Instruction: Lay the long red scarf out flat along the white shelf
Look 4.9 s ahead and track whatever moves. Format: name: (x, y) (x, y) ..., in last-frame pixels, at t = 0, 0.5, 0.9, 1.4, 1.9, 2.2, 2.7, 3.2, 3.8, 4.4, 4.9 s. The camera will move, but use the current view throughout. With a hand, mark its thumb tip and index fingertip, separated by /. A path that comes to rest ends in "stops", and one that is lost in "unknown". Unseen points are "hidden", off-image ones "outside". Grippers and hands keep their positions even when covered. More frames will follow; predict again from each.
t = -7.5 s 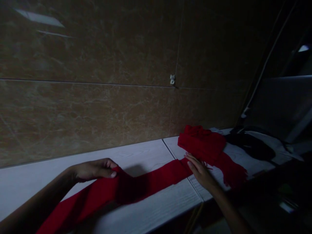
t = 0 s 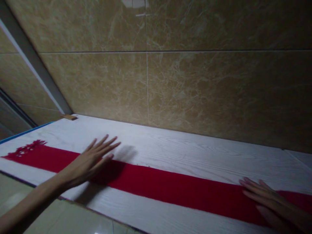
left hand: (110, 158)/(117, 145) (147, 192)/(158, 170) unknown

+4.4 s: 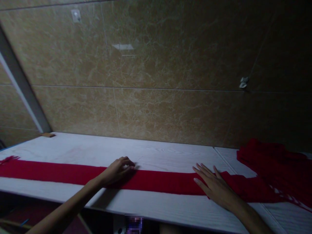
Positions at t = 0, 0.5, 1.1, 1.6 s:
left hand: (135, 168)/(135, 170) (143, 170)/(141, 173) (149, 168)/(143, 174) (155, 175)/(161, 162)
right hand: (193, 180)/(191, 169) (187, 181)/(183, 171) (205, 168)/(200, 162) (204, 158)/(202, 156)

